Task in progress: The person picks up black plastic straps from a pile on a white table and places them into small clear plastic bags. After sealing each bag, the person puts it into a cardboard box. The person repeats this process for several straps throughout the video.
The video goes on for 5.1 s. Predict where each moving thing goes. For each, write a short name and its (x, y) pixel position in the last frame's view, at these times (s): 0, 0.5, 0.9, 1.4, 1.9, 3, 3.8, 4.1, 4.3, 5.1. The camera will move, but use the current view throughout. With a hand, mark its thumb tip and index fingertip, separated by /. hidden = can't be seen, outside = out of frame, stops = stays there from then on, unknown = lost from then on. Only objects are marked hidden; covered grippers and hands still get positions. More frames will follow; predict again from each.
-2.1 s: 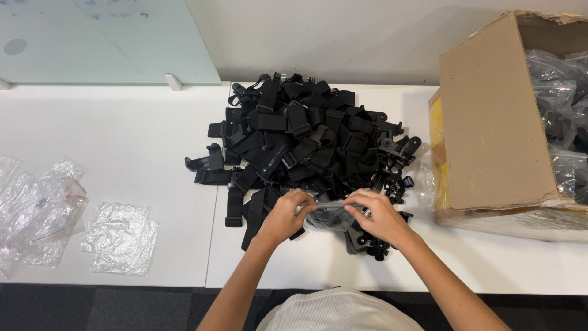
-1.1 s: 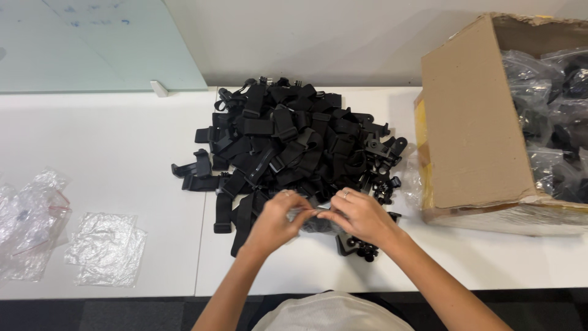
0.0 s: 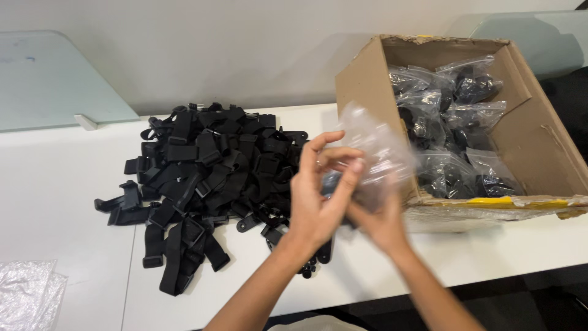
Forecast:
clear zip bag with a black strap inside: (369, 165) (526, 112) (492, 102) (471, 104) hidden hidden hidden hidden hidden hidden
black elastic head strap: (207, 149) (207, 149) (207, 149) (207, 149) (207, 149) (207, 152) (210, 186) (215, 193) (226, 189) (236, 212)
left hand: (356, 168)/(339, 139) (296, 167)/(295, 166) (289, 172)/(287, 171) (257, 181)/(254, 181) (194, 214)/(187, 210) (189, 160)/(206, 166) (197, 186)/(194, 184) (212, 195)/(198, 191) (210, 198)/(195, 195) (208, 199)/(225, 185)
right hand: (345, 199)/(358, 163) (526, 128)/(546, 110) (515, 109)/(521, 104) (447, 113)/(464, 90) (245, 212)/(246, 190) (227, 141)/(222, 142) (238, 191)/(252, 184) (223, 219)/(237, 188) (257, 191)/(268, 181) (251, 201)/(248, 191)

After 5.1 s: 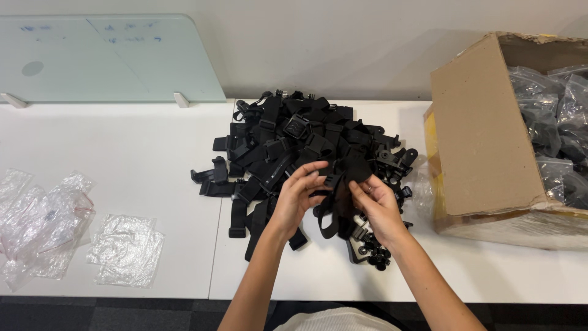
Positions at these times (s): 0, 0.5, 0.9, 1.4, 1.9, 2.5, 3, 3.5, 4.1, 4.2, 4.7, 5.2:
black elastic head strap: (340, 191) (342, 176) (334, 173) (333, 169) (346, 169) (333, 168) (326, 179) (329, 224) (320, 221) (319, 220) (311, 224) (311, 224)
small clear zip bag: (127, 250) (127, 250) (127, 250) (127, 250) (127, 250) (127, 250) (127, 250) (127, 250) (127, 250) (127, 250) (133, 235) (130, 218)
left hand: (317, 175)/(327, 164) (337, 180)/(331, 162) (324, 171)/(322, 175) (322, 167)/(321, 174) (331, 182)/(325, 151) (329, 175)/(314, 162) (325, 183)/(305, 164) (311, 231)/(326, 211) (226, 237)/(218, 224) (194, 238)/(180, 232) (149, 248)/(135, 245) (133, 233)/(139, 228)
right hand: (351, 183)/(345, 174) (362, 168)/(363, 163) (360, 173)/(369, 167) (363, 163)/(352, 173) (357, 168)/(358, 163) (334, 187)/(338, 160) (340, 189)/(339, 187) (343, 208)/(332, 226) (321, 225)/(337, 210) (321, 224)/(335, 208) (293, 209)/(296, 197) (258, 214)/(258, 203)

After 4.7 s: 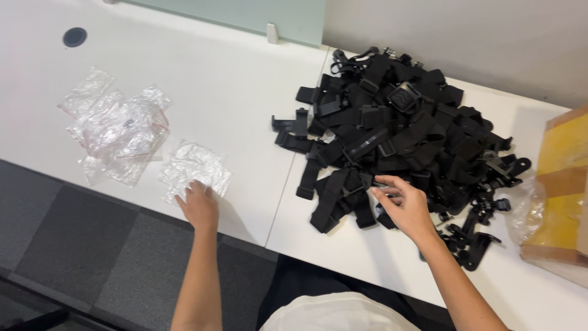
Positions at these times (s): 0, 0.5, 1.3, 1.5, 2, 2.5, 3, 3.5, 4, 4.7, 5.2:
black elastic head strap: (390, 216) (390, 216) (390, 216) (390, 216) (390, 216) (394, 207) (391, 212) (402, 195) (371, 200) (365, 200) (365, 196)
small clear zip bag: (196, 172) (195, 162) (345, 147) (365, 151) (374, 148) (368, 163) (380, 182) (383, 185) (366, 183) (376, 202) (392, 202)
left hand: (207, 188)/(194, 182) (205, 174)/(210, 169) (295, 141)/(288, 131) (359, 163)/(350, 151) (339, 154)/(337, 150) (337, 179)/(352, 165) (341, 183)/(357, 176) (347, 187)/(366, 173) (349, 200)/(372, 172) (356, 211)/(374, 184) (351, 197)/(372, 179)
right hand: (374, 191)/(377, 179) (338, 188)/(338, 175) (364, 164)/(363, 162) (359, 167)/(360, 165) (395, 161)/(395, 157) (381, 220)/(393, 187) (388, 220)/(398, 195) (410, 191)/(407, 175) (372, 204)/(384, 188) (362, 207)/(366, 192) (371, 230)/(387, 210)

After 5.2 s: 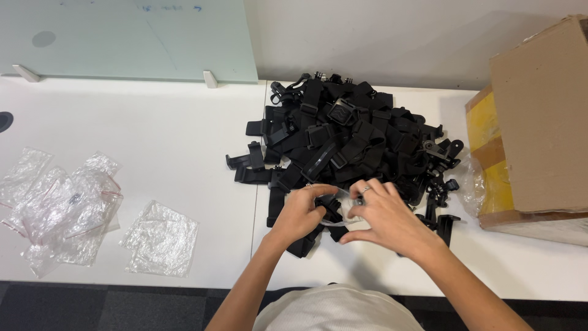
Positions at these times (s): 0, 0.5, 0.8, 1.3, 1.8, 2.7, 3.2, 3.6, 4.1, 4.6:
black elastic head strap: (329, 210) (346, 225) (387, 228) (389, 227) (387, 222) (382, 223) (386, 225) (395, 223) (430, 234) (542, 208)
small clear zip bag: (338, 211) (374, 216) (392, 228) (391, 226) (390, 220) (385, 220) (390, 223) (400, 222) (436, 232) (560, 204)
left hand: (317, 213)/(333, 192) (352, 229)/(343, 216) (361, 219)/(356, 207) (360, 221)/(353, 207) (364, 217)/(360, 213) (366, 221)/(364, 218) (376, 219)/(373, 217) (387, 216)/(381, 214) (419, 224)/(410, 223) (514, 195)/(481, 194)
right hand: (342, 240)/(351, 218) (405, 216)/(397, 209) (419, 222)/(420, 204) (410, 218)/(408, 215) (406, 213)/(404, 211) (390, 215)/(391, 212) (390, 217)/(391, 214) (397, 219)/(395, 213) (430, 226)/(433, 223) (531, 196)/(554, 194)

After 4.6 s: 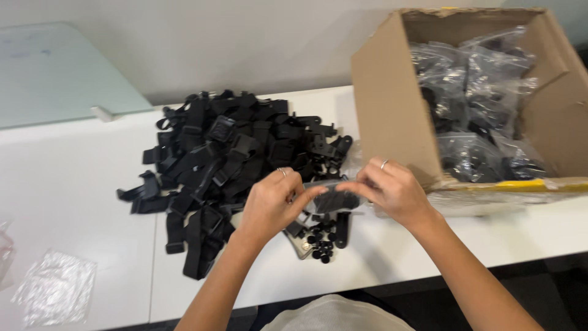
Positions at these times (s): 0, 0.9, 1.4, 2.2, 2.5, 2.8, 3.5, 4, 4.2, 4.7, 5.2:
black elastic head strap: (334, 200) (530, 157) hidden hidden hidden hidden hidden hidden hidden hidden hidden
small clear zip bag: (333, 197) (539, 146) (524, 134) hidden hidden hidden hidden hidden hidden hidden hidden
small clear zip bag: (55, 287) (55, 287) (55, 287) (76, 269) (84, 264) (112, 234) (184, 244) (157, 249) stops
black elastic head strap: (196, 117) (196, 117) (196, 117) (196, 117) (196, 117) (196, 117) (196, 117) (196, 117) (196, 117) (200, 112) (193, 105)
left hand: (322, 191)/(295, 194) (286, 173)/(289, 185) (271, 200)/(271, 203) (110, 278)/(87, 274) (104, 278)/(104, 277) (91, 245)/(106, 240) (144, 247)/(156, 246) (148, 203)/(130, 198) (169, 170)/(154, 160) (211, 128)/(200, 125) (184, 107)/(188, 109)
right hand: (343, 188)/(363, 183) (508, 136)/(522, 130) (433, 127)/(433, 120) (219, 230)/(209, 209) (202, 232)/(195, 211) (181, 228)/(191, 201) (207, 234)/(209, 229) (204, 210)/(205, 207) (205, 184)/(208, 178) (210, 134)/(219, 123) (226, 118)/(214, 127)

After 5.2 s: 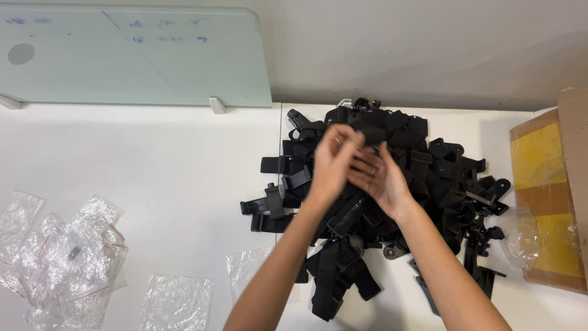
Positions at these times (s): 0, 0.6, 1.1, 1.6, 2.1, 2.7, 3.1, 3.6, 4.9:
small clear zip bag: (260, 276) (260, 276) (260, 276) (260, 276) (260, 276) (260, 276) (260, 276) (257, 280) (437, 251)
black elastic head strap: (361, 136) (415, 205) (473, 309) (506, 319) (487, 315) (464, 323) (422, 299) (426, 304) outside
left hand: (357, 140)/(355, 141) (391, 237)/(361, 201) (468, 286)/(426, 226) (468, 267)/(445, 234) (470, 275)/(444, 237) (468, 330)/(460, 275) (382, 295)/(356, 261) (287, 300)/(280, 293) (422, 288)/(437, 275)
right hand: (381, 150)/(355, 156) (420, 192)/(420, 156) (478, 301)/(478, 241) (542, 321)/(517, 260) (492, 318)/(479, 264) (473, 270)/(427, 299) (434, 278)/(410, 276) (438, 282)/(411, 278) outside/(461, 264)

